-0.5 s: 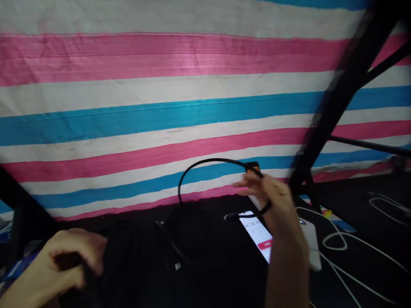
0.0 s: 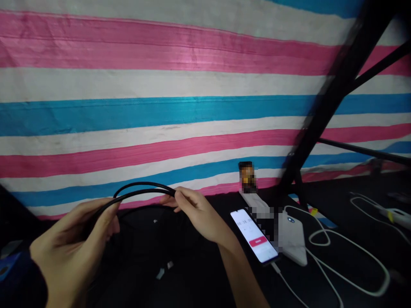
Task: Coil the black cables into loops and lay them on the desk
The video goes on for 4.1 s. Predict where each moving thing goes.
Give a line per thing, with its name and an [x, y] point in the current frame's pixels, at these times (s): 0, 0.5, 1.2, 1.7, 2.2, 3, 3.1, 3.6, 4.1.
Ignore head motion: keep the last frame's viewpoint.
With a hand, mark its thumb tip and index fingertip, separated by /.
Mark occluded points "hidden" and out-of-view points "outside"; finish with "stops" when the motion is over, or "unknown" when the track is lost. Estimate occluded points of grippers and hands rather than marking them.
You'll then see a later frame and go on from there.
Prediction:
black cable: [138, 195] [150, 195] [155, 196] [158, 169] [143, 196] [177, 191] [185, 187] [162, 195] [188, 172]
left hand: [119, 204]/[116, 202] [140, 213]/[125, 185] [137, 199]/[144, 208] unknown
right hand: [174, 191]/[163, 203] [182, 189]/[176, 203] [180, 187]/[176, 202] [261, 158]/[250, 158] [202, 175]/[189, 178] [202, 180]/[197, 180] [209, 174]/[204, 175] [173, 199]/[179, 205] [199, 192]/[217, 220]

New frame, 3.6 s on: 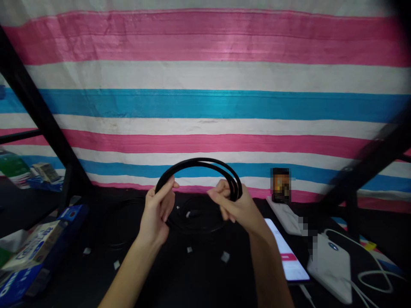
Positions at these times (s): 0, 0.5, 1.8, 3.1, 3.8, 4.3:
black cable: [199, 184] [230, 165] [192, 183] [204, 215] [205, 219] [205, 219]
black cable: [123, 226] [123, 226] [123, 226] [123, 226] [134, 221] [138, 227]
left hand: [175, 177]/[177, 187] [201, 185]/[195, 182] [188, 189]/[175, 204] [189, 213]/[183, 223] [127, 204]/[120, 199] [135, 202]/[131, 201]
right hand: [210, 189]/[214, 197] [243, 187]/[257, 221] [212, 184]/[215, 199] [218, 219]/[219, 215] [215, 215]/[214, 203] [216, 214]/[214, 204]

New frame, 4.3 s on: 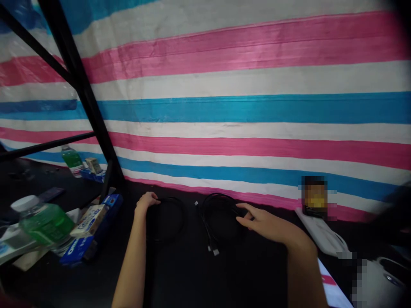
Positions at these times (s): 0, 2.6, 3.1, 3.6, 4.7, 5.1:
black cable: [164, 219] [244, 167] [252, 170] [328, 199] [278, 195] hidden
right hand: [238, 216]/[235, 207] [368, 175]/[341, 166] outside/[388, 174] [259, 185]/[238, 175] [237, 191]/[232, 193] [242, 183]/[238, 180]

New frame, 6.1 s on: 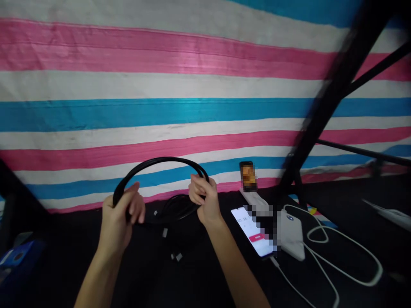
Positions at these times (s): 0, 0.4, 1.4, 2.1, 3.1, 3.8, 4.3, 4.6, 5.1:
black cable: [163, 181] [181, 171] [162, 185] [176, 187] [176, 215] [178, 216] [183, 215] [183, 219] [179, 212]
left hand: [138, 183]/[126, 211] [167, 184]/[173, 187] [154, 193]/[134, 212] [165, 189]/[157, 209] unknown
right hand: [190, 174]/[203, 192] [203, 188]/[211, 212] [184, 178]/[186, 190] [194, 197]/[197, 206] [196, 213]/[198, 219] [197, 211]/[201, 218] [200, 207]/[204, 212] [199, 211]/[206, 215] [194, 208]/[199, 210]

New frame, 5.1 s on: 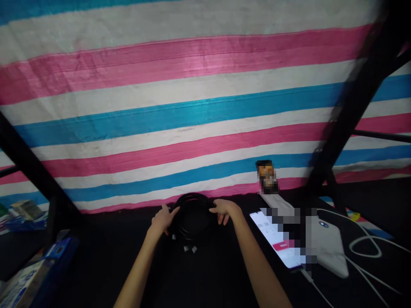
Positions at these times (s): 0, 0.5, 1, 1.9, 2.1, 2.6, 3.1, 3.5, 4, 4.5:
black cable: [193, 219] [193, 219] [193, 219] [193, 219] [193, 219] [193, 219] [187, 222] [134, 236] [114, 239] [104, 244]
black cable: [193, 216] [192, 215] [192, 215] [192, 215] [192, 215] [193, 215] [188, 218] [140, 231] [122, 232] [113, 236]
black cable: [193, 222] [193, 222] [193, 222] [193, 222] [193, 222] [193, 222] [187, 225] [134, 239] [115, 242] [105, 247]
left hand: [178, 206]/[168, 209] [151, 189]/[146, 199] [155, 188]/[151, 196] [154, 187]/[152, 193] [186, 202]/[183, 211] [201, 217]/[199, 208] [175, 215]/[175, 199] [133, 218]/[128, 214] [116, 206]/[109, 211] [146, 212]/[140, 211]
right hand: [209, 211]/[214, 214] [207, 212]/[209, 203] [205, 215]/[207, 206] [203, 214]/[205, 205] [202, 216]/[203, 206] [205, 213]/[209, 204] [202, 223]/[209, 228] [171, 250]/[169, 233] [182, 237]/[182, 222] [185, 244]/[186, 223]

